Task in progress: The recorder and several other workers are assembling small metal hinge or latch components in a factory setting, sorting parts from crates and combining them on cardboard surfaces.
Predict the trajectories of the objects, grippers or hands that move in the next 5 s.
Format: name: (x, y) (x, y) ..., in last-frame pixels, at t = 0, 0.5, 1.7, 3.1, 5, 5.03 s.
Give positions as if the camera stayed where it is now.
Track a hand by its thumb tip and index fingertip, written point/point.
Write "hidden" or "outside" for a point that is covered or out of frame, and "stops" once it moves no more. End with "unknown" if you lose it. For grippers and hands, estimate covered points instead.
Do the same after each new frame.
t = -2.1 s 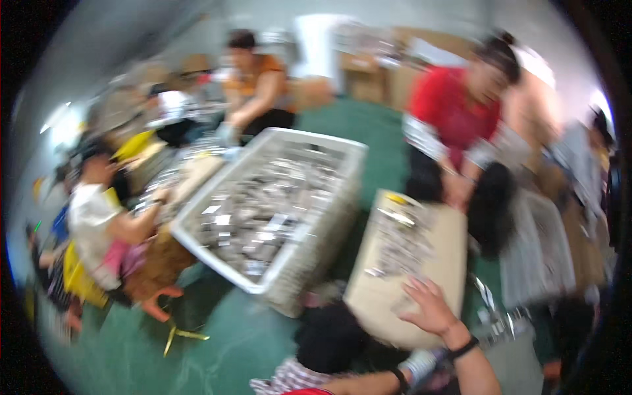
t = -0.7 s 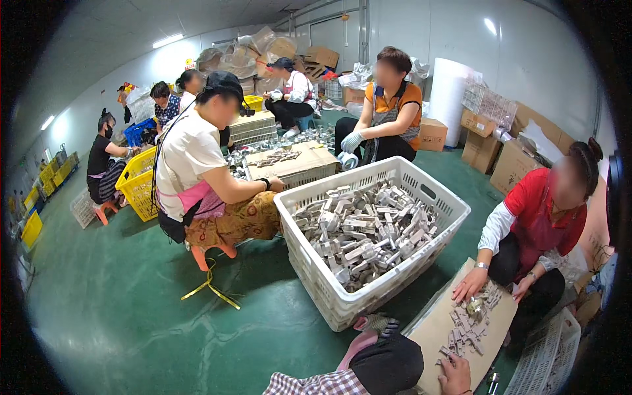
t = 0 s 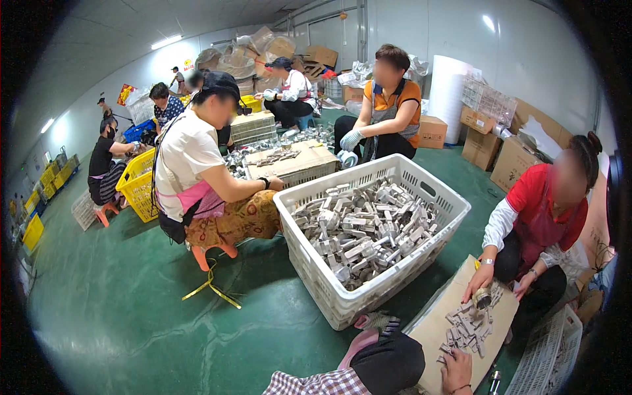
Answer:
metal hinge clip: hidden hidden (491, 391) (473, 392) stops
right hand: (446, 367)/(447, 355) (453, 367)/(461, 360) outside/(479, 391) outside/(466, 394) (477, 370)/(485, 360) (477, 366)/(484, 356)

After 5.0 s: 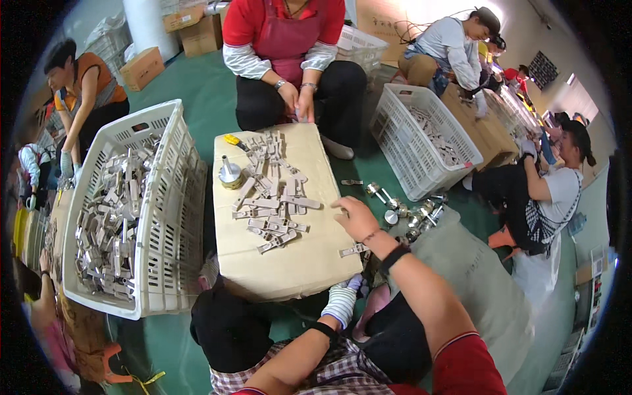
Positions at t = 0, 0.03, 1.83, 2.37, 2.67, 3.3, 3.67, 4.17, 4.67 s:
metal hinge clip: (301, 201) (301, 201) (351, 234) (349, 234) (350, 235) (355, 233) stops
metal hinge clip: (267, 225) (267, 225) (267, 225) (267, 225) (267, 225) (267, 225) (264, 225) (273, 207) (351, 202)
right hand: (337, 219)/(334, 204) (331, 216)/(329, 202) (356, 229)/(355, 228) (355, 229)/(354, 229) (355, 231)/(355, 230) (360, 223)/(356, 214) (278, 229)/(273, 220) (272, 215)/(270, 206) (360, 199)/(359, 195)

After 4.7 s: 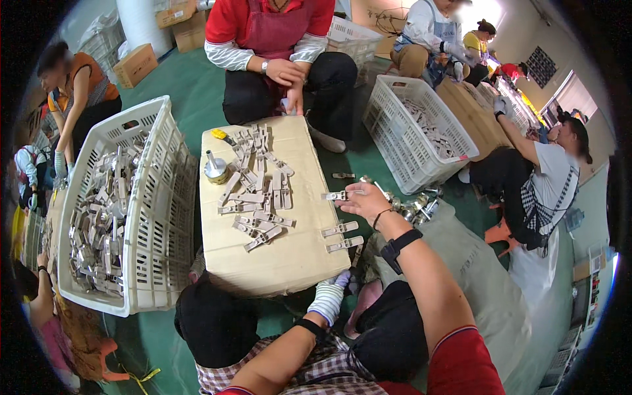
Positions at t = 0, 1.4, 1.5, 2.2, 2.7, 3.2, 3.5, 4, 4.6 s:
metal hinge clip: (338, 196) (329, 213) stops
metal hinge clip: (263, 239) (263, 239) (263, 239) (263, 239) (263, 239) (258, 242) (304, 197) (325, 197) (327, 199)
right hand: (348, 193)/(346, 189) (335, 208)/(338, 207) (336, 208)/(338, 207) (336, 211)/(336, 211) (280, 222)/(278, 216) (277, 236)/(276, 233) (317, 191)/(312, 183) (335, 194)/(336, 193) (338, 195)/(337, 194)

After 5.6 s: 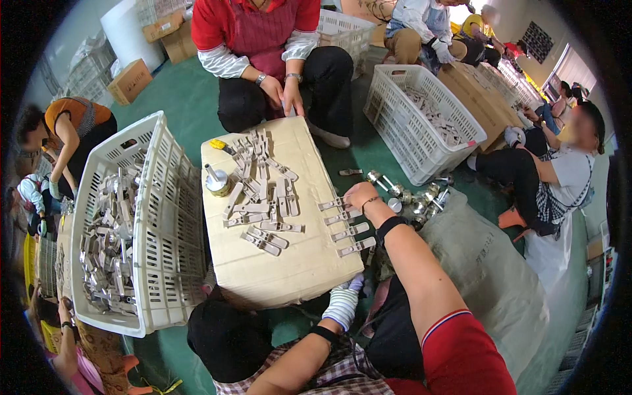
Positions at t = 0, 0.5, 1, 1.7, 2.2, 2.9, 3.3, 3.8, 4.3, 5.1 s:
metal hinge clip: (282, 226) (282, 226) (294, 250) (304, 253) (337, 175) (327, 189) (328, 188) (330, 188) (330, 189) hidden
right hand: (345, 197)/(344, 199) (328, 191)/(327, 186) (300, 241)/(302, 235) (291, 229)/(292, 225) (349, 171)/(349, 168) (340, 182)/(339, 180) (341, 182)/(340, 181) (340, 183)/(339, 182) (341, 186)/(340, 186) (307, 189)/(310, 183)

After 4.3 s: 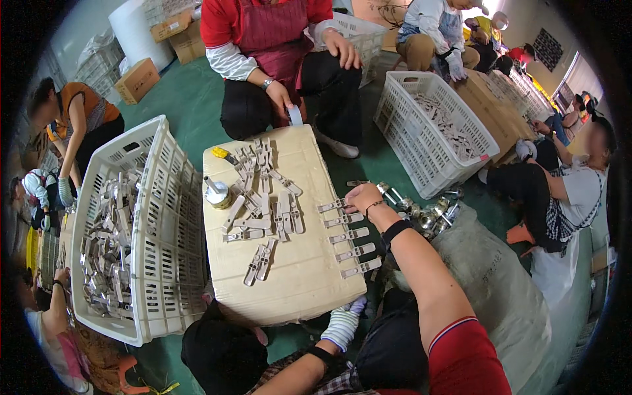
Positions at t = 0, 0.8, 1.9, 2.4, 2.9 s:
metal hinge clip: (287, 184) (287, 184) (285, 194) (329, 185) (330, 187)
right hand: (346, 200)/(345, 200) (309, 204)/(314, 198) (290, 199)/(289, 189) (339, 177)/(339, 172) (340, 180)/(343, 178)

